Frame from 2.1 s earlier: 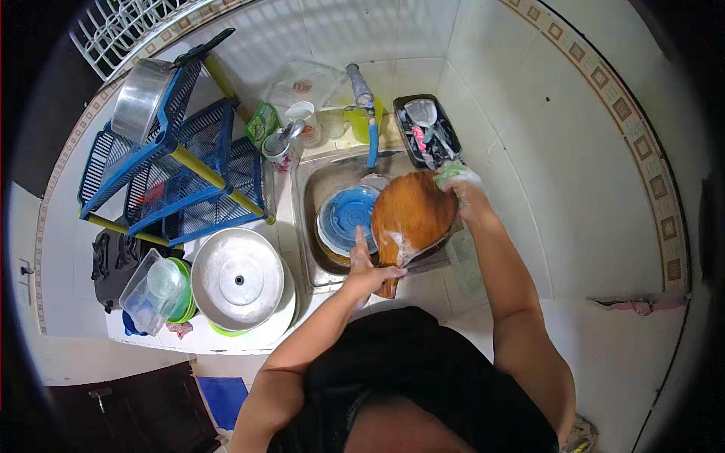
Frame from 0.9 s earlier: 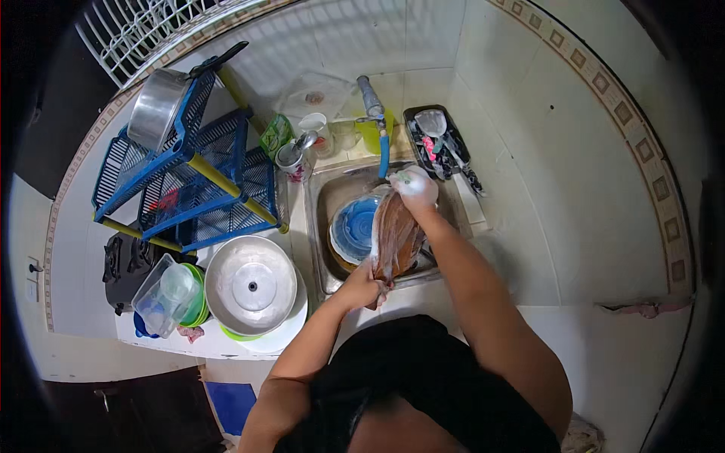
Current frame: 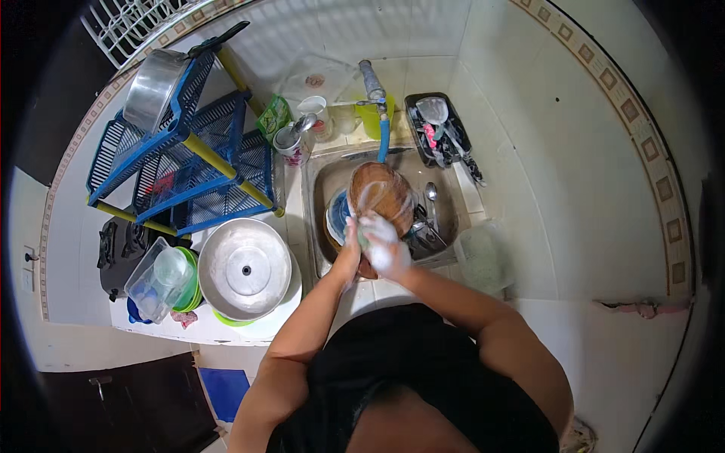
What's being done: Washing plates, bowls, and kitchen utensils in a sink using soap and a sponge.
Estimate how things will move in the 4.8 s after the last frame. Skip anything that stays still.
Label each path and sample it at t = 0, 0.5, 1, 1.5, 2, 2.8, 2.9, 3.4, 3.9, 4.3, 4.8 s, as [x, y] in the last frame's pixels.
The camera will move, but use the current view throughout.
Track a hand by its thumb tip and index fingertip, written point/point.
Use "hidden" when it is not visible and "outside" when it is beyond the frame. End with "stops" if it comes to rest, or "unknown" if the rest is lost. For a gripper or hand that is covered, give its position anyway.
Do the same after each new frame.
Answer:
round wooden cutting board: [381, 204] [369, 197] [393, 196] [458, 132] [452, 113] [441, 119] stops
green soapy sponge: [366, 236] [369, 244] [406, 231] [478, 168] [468, 132] [404, 194] [405, 212] [416, 195] [398, 253] [402, 203] [403, 198]
black-handled scissors: [420, 222] [420, 222] [420, 222] [420, 222] [420, 222] [420, 222] [417, 222] [401, 222] [383, 222] [399, 242] [394, 247]
left hand: [349, 221]/[376, 229] [354, 211]/[386, 220] [382, 224]/[402, 234] [382, 237]/[393, 240] [372, 244]/[381, 245] [369, 245]/[378, 248] [369, 244]/[378, 247] [371, 241]/[382, 245] [377, 220]/[389, 214] [397, 249]/[399, 231] [394, 250]/[397, 236]
right hand: [368, 241]/[365, 227] [373, 255]/[372, 242] [394, 246]/[391, 236] [468, 192]/[470, 175] [462, 140]/[467, 134] [419, 189]/[420, 185] [417, 204]/[419, 202] [425, 201]/[427, 197] [398, 259]/[394, 243] [393, 200]/[393, 184] [394, 192]/[391, 197]

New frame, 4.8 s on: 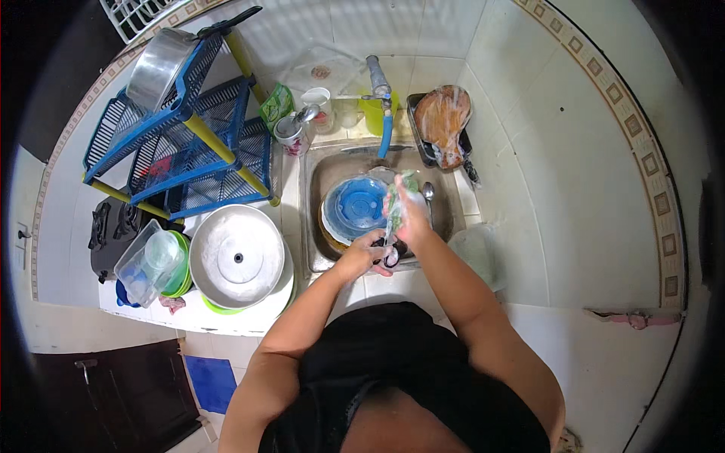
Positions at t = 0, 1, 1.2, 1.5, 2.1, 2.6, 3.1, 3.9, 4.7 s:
green soapy sponge: [400, 195] [410, 211] [434, 184] [450, 124] hidden hidden [395, 194] [385, 211] [392, 216]
black-handled scissors: [389, 243] [394, 217] [420, 195] [443, 147] [429, 128] stops
left hand: [388, 246]/[391, 232] [401, 233]/[396, 213] [409, 242]/[396, 209] [383, 252]/[380, 247] [376, 252]/[366, 257] [378, 246]/[374, 248] [395, 220]/[398, 207] [388, 231]/[399, 228] [386, 225]/[392, 235]
right hand: [391, 188]/[388, 193] [394, 209]/[392, 212] [416, 191]/[420, 183] [442, 135]/[448, 128] [421, 235]/[424, 231] [419, 227]/[421, 227] [403, 193]/[405, 190] [388, 205]/[386, 202] [395, 185]/[387, 200]

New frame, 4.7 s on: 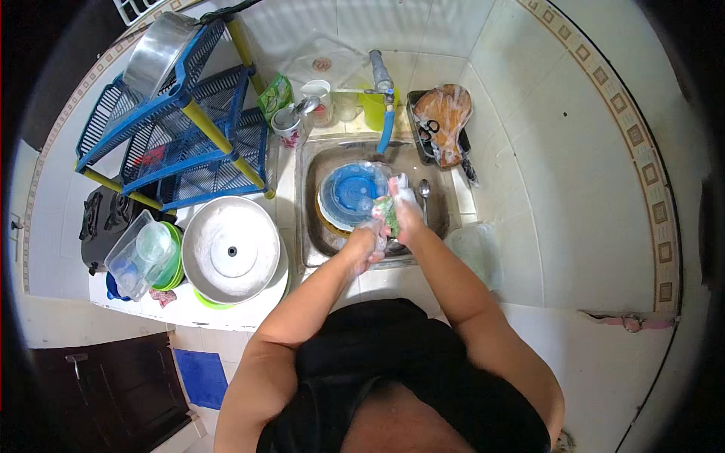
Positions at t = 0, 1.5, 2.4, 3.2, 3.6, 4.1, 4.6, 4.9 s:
green soapy sponge: [389, 212] [432, 192] [427, 237] [397, 242] [405, 202] [398, 200] [403, 202] [408, 202]
small metal utensil: [379, 215] [415, 128] stops
metal spoon: hidden [409, 233] hidden [391, 234] [396, 214] [394, 214] [400, 211] [416, 192]
left hand: [383, 221]/[388, 232] [389, 251]/[386, 254] [404, 258]/[393, 252] [389, 243]/[388, 238] [396, 218]/[399, 213] [404, 222]/[401, 239] [400, 214]/[401, 228] [407, 210]/[409, 223]
right hand: [393, 181]/[384, 196] [433, 170]/[427, 169] [425, 218]/[421, 213] [392, 243]/[394, 232] [397, 202]/[399, 197] [410, 187]/[405, 190] [411, 183]/[413, 186] [410, 204]/[412, 199]

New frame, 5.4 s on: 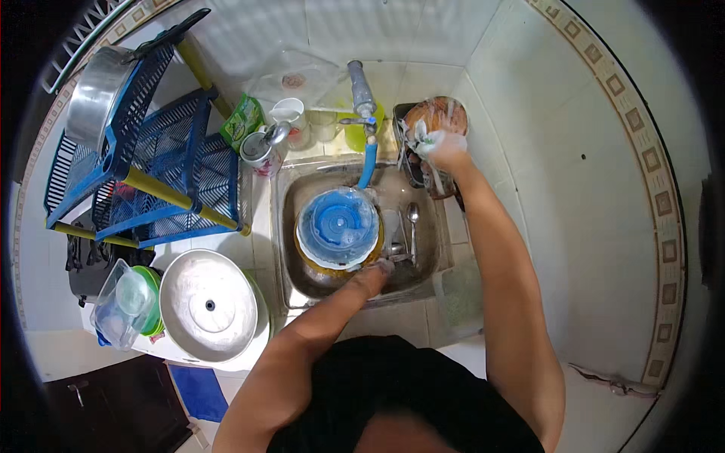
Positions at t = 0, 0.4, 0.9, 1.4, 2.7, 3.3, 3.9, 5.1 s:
green soapy sponge: [423, 138] [435, 129] [439, 201] [391, 232] [388, 251] [444, 135] [439, 196] [392, 242]
blue-handled peeler: hidden hidden hidden [386, 271] [380, 258] [407, 194] [428, 138] [428, 138]
left hand: [379, 278]/[388, 271] [382, 278]/[382, 276] [397, 262]/[393, 260] [377, 232]/[393, 233] [367, 229]/[373, 222] [382, 279]/[379, 280] [389, 273]/[385, 270] [385, 254]/[392, 264]
right hand: [423, 149]/[431, 148] [423, 134]/[434, 128] [431, 192]/[430, 191] [382, 241]/[382, 225] [373, 255]/[383, 245] [436, 132]/[439, 130] [433, 197]/[430, 191] [386, 232]/[390, 229]

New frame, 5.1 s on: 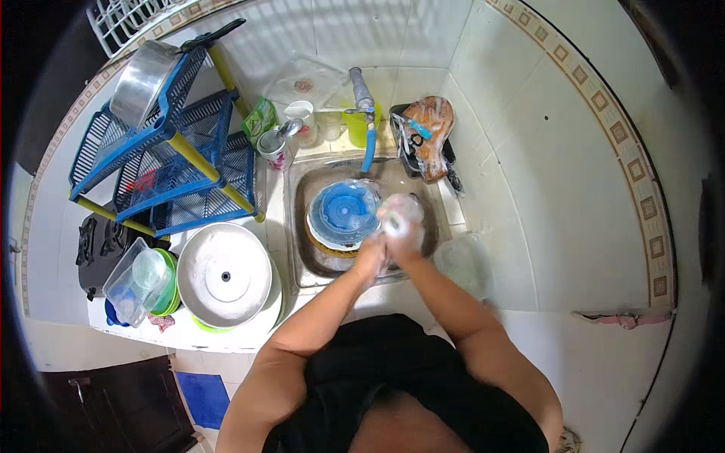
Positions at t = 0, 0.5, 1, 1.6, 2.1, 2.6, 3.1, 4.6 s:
green soapy sponge: [394, 220] [414, 194] [388, 210] [378, 235] [387, 237] [410, 184] stops
white rice paddle: [387, 228] [382, 211] [380, 223] [379, 213] [384, 211] [406, 153] [418, 118] [418, 118]
metal spoon: hidden hidden hidden hidden hidden [397, 246] [397, 246] [389, 212]
left hand: [388, 230]/[395, 240] [376, 237]/[379, 241] [370, 235]/[378, 237] [361, 221]/[373, 243] [370, 223]/[380, 236] [378, 251]/[368, 239] [352, 271]/[346, 255] [382, 228]/[381, 211]
right hand: [388, 211]/[391, 208] [394, 190]/[403, 194] [373, 210]/[380, 206] [374, 229]/[376, 221] [377, 227]/[384, 230] [400, 188]/[409, 185] [402, 183]/[407, 179] [386, 186]/[392, 183]

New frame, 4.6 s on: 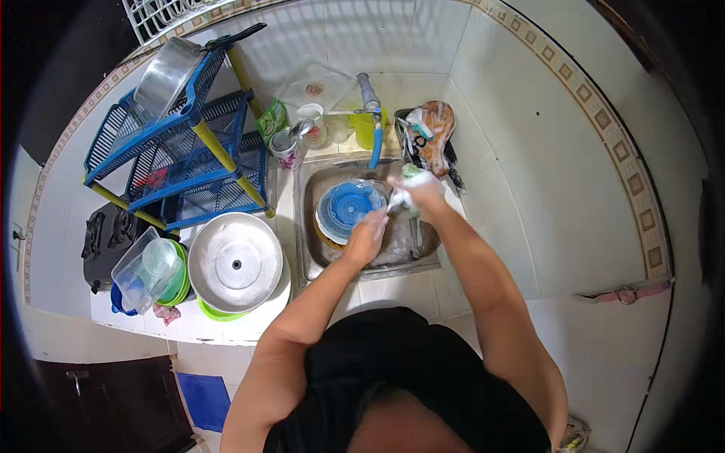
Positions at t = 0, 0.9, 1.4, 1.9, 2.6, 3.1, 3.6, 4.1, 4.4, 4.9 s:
green soapy sponge: [408, 179] [383, 204] [389, 216] [397, 217] [414, 180] [415, 193] [416, 209] [417, 226] [388, 223] [393, 209]
metal spoon: [392, 208] [380, 225] [383, 227] [405, 176] [411, 120] stops
metal spoon: [405, 207] [405, 207] [405, 207] [405, 207] [405, 207] [400, 211] [393, 216] [387, 221] [386, 204] [387, 227]
left hand: [386, 222]/[385, 207] [383, 226]/[390, 232] [385, 225]/[389, 237] [376, 245]/[380, 251] [359, 265]/[355, 264] [357, 262]/[353, 265] [359, 262]/[357, 262] [383, 240]/[386, 230] [382, 235]/[385, 227] [389, 238]/[395, 236]
right hand: [389, 183]/[395, 181] [380, 203]/[377, 199] [388, 196]/[385, 199] [395, 202]/[394, 201] [409, 178]/[410, 178] [409, 259]/[410, 253] [405, 257]/[406, 251] [402, 215]/[398, 218] [380, 221]/[382, 211] [380, 203]/[391, 207]

